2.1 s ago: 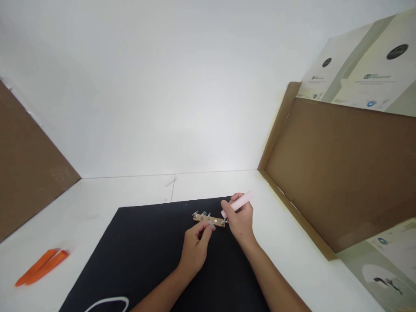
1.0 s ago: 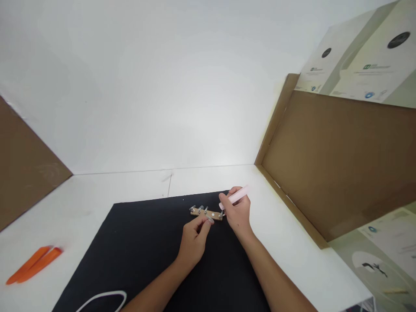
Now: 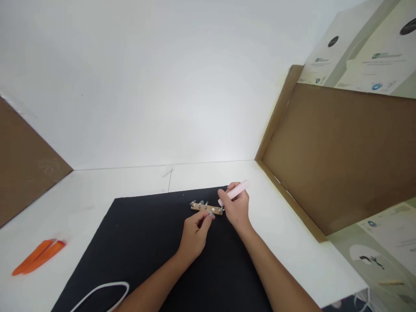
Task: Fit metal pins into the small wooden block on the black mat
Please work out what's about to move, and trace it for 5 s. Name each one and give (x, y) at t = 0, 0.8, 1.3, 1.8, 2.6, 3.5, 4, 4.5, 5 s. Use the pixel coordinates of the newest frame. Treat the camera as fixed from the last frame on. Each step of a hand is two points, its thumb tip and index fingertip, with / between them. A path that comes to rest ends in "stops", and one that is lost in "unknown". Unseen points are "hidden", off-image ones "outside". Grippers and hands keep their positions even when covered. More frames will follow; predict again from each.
pale pink pen-shaped tool: (234, 192) (233, 193) (229, 196) (228, 196) (227, 196) (227, 197) (230, 193) (226, 195) (224, 197)
right hand: (220, 189)/(229, 189) (219, 191)/(227, 190) (215, 195)/(224, 193) (214, 196)/(223, 192) (213, 196)/(222, 193) (213, 197)/(222, 195) (217, 192)/(226, 192) (216, 197)/(226, 188) (228, 187)/(222, 187)

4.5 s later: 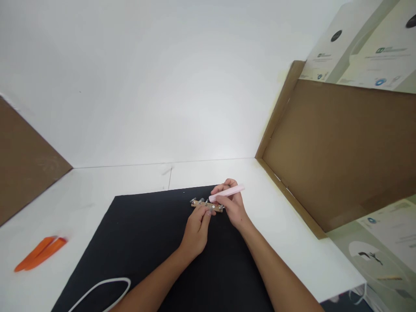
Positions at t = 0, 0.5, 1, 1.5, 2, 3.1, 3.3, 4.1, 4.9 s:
right hand: (217, 194)/(227, 186) (228, 185)/(223, 185) (225, 184)/(233, 175) (225, 186)/(233, 177) (231, 184)/(237, 177) (218, 194)/(231, 171) (216, 198)/(226, 173) stops

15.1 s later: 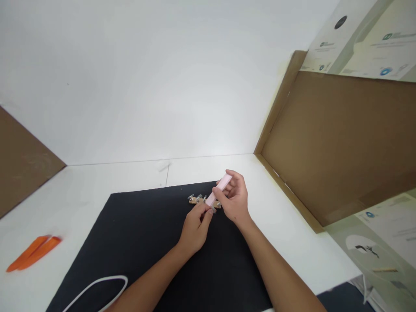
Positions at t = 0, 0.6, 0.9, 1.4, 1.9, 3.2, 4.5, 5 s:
pale pink pen-shaped tool: (218, 190) (220, 189) (221, 192) (222, 190) (238, 180) (235, 182) stops
small grey metal pin: (213, 208) (213, 208) (212, 208) (211, 209) (210, 207) hidden outside hidden
left hand: (211, 209)/(214, 216) (211, 209)/(214, 216) (211, 209)/(215, 216) (212, 208)/(215, 210) (212, 206)/(214, 207) (207, 212)/(212, 211) outside unknown
right hand: (215, 189)/(226, 172) (217, 188)/(227, 172) (216, 192)/(224, 175) (220, 187)/(229, 172) (237, 175)/(248, 167) (236, 176)/(243, 169) (231, 177)/(242, 168) (231, 176)/(242, 167)

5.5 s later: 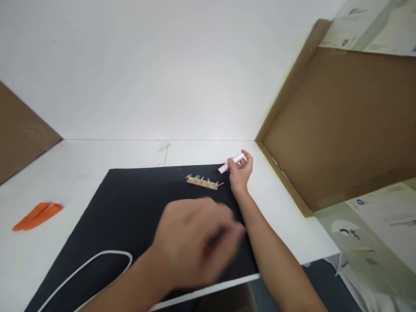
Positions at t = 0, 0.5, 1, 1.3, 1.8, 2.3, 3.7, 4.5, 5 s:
pale pink pen-shaped tool: (232, 163) (230, 163) (231, 161) (230, 161) (235, 160) (233, 162) (218, 164) stops
small grey metal pin: hidden hidden hidden hidden hidden (210, 188) (200, 186) (203, 183) (205, 183)
left hand: (221, 210)/(215, 217) (218, 211)/(219, 189) (225, 199)/(220, 179) (227, 193)/(219, 174) (219, 194)/(224, 182) (216, 191)/(213, 194) (201, 178)/(203, 182) (206, 180)/(207, 183) (206, 180)/(206, 186)
right hand: (230, 159)/(242, 152) (229, 158)/(239, 151) (231, 156)/(240, 149) (231, 157)/(239, 149) (236, 155)/(245, 150) (233, 157)/(242, 150) (217, 166)/(228, 149) (218, 166)/(226, 152) (216, 168)/(226, 152)

